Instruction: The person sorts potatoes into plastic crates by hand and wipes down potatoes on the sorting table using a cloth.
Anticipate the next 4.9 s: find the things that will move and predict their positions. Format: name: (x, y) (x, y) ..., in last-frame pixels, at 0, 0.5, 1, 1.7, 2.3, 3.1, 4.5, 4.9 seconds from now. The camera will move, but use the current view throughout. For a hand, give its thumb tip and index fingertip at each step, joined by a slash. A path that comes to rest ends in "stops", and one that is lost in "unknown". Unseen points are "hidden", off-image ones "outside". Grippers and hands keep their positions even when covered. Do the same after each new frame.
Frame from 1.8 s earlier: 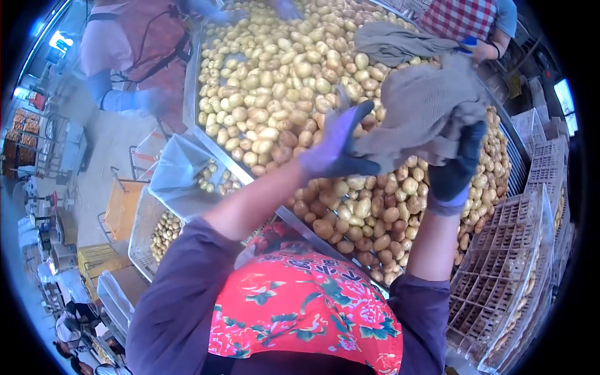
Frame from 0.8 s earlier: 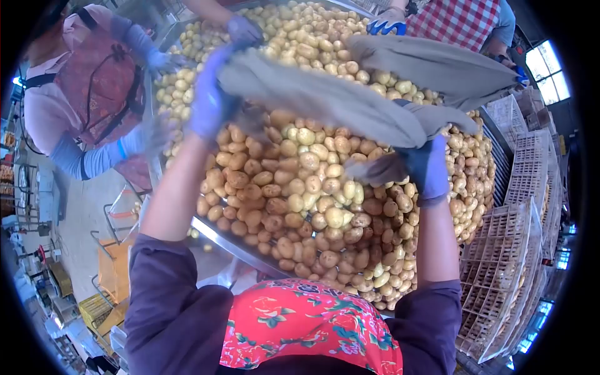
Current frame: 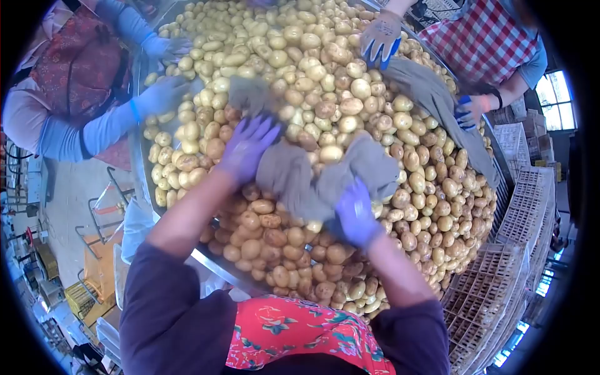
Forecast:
grey wiping cloth: (314, 178) (297, 166) (276, 200) (357, 144) (310, 184) (299, 225) (375, 153) (332, 248)
left hand: (270, 148)/(282, 128) (259, 149)/(269, 130) (242, 171)/(242, 149) (317, 135)/(329, 110) (278, 171)/(287, 153) (262, 200)/(277, 176) (361, 160)/(372, 142) (300, 247)/(316, 235)
right hand: (333, 199)/(325, 183) (304, 200)/(307, 171) (297, 232)/(294, 221) (382, 169)/(385, 149) (331, 194)/(334, 184) (316, 268)/(310, 256) (390, 180)/(391, 170) (352, 258)/(356, 237)

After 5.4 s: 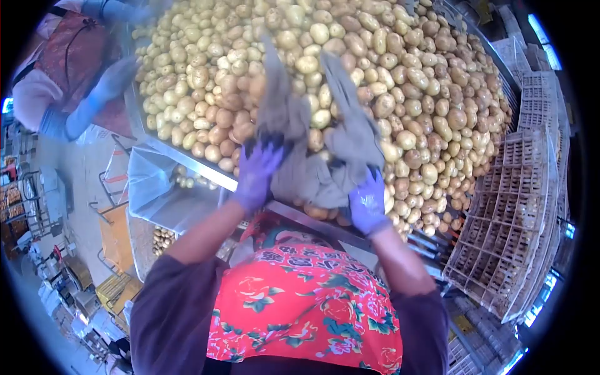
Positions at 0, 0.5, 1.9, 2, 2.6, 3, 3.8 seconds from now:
grey wiping cloth: (314, 169) (338, 140) (261, 62) (248, 55) (275, 110) (327, 60) (321, 55)
left hand: (271, 161)/(283, 141) (294, 153)/(300, 130) (202, 50)/(195, 34) (198, 53)/(193, 35) (244, 96)/(247, 75) (221, 28)/(222, 9) (296, 46)/(300, 28)
right hand: (347, 183)/(343, 169) (373, 161)/(364, 141) (252, 90)/(252, 70) (250, 83)/(250, 64) (283, 132)/(281, 119) (385, 89)/(369, 72) (344, 75)/(339, 67)

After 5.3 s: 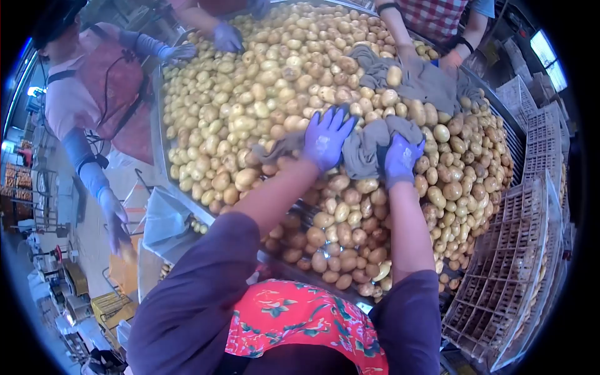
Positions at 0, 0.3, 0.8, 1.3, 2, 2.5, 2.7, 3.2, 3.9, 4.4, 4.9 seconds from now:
grey wiping cloth: (366, 145) (332, 219) (387, 158) (341, 102) (342, 224) (334, 194) (330, 227) (248, 174) (265, 172) (224, 171) (262, 180)
left hand: (339, 141)/(351, 119) (303, 225)/(316, 208) (316, 108)/(321, 85) (332, 96)/(338, 84) (306, 235)/(321, 224) (312, 199)/(328, 183) (309, 226)/(325, 213) (219, 168)/(212, 148) (236, 152)/(240, 140) (191, 174)/(190, 161) (251, 188)/(244, 164)
right hand: (394, 136)/(392, 125) (357, 221)/(360, 205) (396, 165)/(402, 141) (357, 114)/(359, 94) (365, 241)/(364, 216) (349, 222)/(343, 200) (347, 243)/(342, 223) (298, 178)/(293, 158) (292, 181)/(281, 159) (295, 202)/(291, 173) (283, 213)/(279, 198)

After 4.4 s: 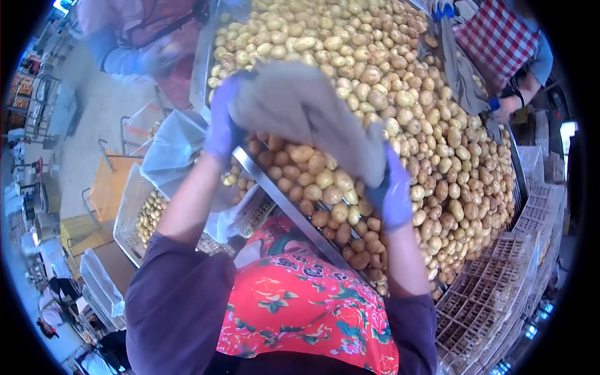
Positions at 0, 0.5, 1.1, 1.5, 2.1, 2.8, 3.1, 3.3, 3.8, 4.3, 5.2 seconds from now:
grey wiping cloth: (305, 112) (321, 137) (377, 107) (360, 63) (350, 102) (303, 109) (317, 110) (333, 113) (350, 105) (362, 147) (337, 153)
left hand: (262, 102)/(264, 88) (303, 140)/(308, 114) (349, 115)/(356, 93) (356, 73)/(357, 59) (339, 120)/(344, 108) (256, 82)/(251, 60) (272, 73)/(262, 57) (299, 97)/(294, 71) (325, 78)/(335, 65) (314, 165)/(324, 134) (314, 158)/(326, 140)
right hand: (363, 171)/(372, 142) (333, 178)/(333, 161) (410, 147)/(421, 130) (379, 92)/(390, 71) (367, 138)/(370, 111) (301, 121)/(293, 106) (310, 120)/(304, 106) (361, 135)/(366, 112) (368, 129)/(373, 109) (404, 170)/(414, 148) (359, 166)/(363, 140)

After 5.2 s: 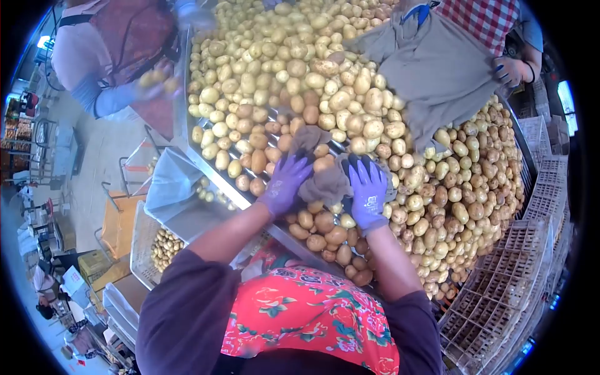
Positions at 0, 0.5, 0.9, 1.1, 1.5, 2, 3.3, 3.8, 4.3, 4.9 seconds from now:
grey wiping cloth: (323, 176) (322, 166) (325, 167) (322, 163) (321, 158) (323, 158) (309, 160) (314, 159) (330, 180) (345, 171)
yellow potato: hidden hidden hidden hidden hidden (275, 50) (183, 212) hidden hidden hidden
left hand: (301, 184)/(311, 164) (306, 83)/(297, 65) (362, 96)/(348, 72) (307, 91)/(299, 75) (290, 75)/(286, 68) (290, 72)/(285, 64) (177, 211)/(178, 190) (153, 218)/(157, 207) (322, 127)/(324, 110) (397, 82)/(401, 83)
right hand: (348, 186)/(348, 159) (345, 167)/(345, 145) (338, 158)/(340, 136) (340, 157)/(340, 136) (339, 156)/(339, 136) (337, 156)/(340, 135) (334, 153)/(333, 136) (342, 149)/(338, 140) (332, 196)/(336, 170) (338, 187)/(334, 164)

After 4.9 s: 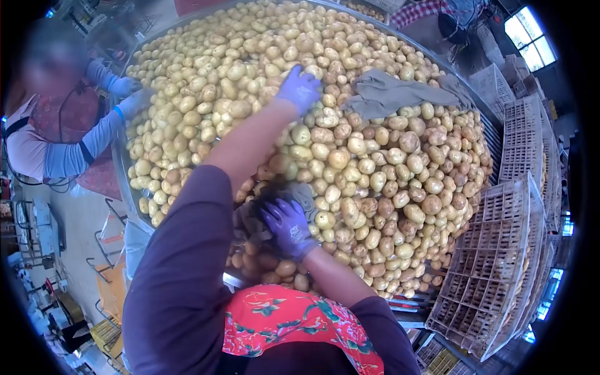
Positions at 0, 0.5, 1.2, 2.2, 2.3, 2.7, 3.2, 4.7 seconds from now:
grey wiping cloth: (272, 211) (264, 215) (262, 217) (234, 227) (234, 229) (271, 215) (311, 201) (223, 256)
small yellow potato: (313, 73) (267, 120) (270, 177) hidden hidden hidden hidden hidden
left hand: (308, 99)/(314, 97) (283, 120)/(289, 111) (276, 174)/(287, 157) (204, 351)/(201, 352) (204, 354)/(200, 356) (198, 299)/(188, 287) (228, 296)/(225, 287) (232, 351)/(229, 348)
right hand: (270, 228)/(259, 209) (271, 226)/(259, 209) (269, 227)/(260, 206) (256, 230)/(248, 218) (255, 229)/(246, 219) (320, 216)/(312, 196) (395, 223)/(390, 188) (193, 249)/(178, 235)

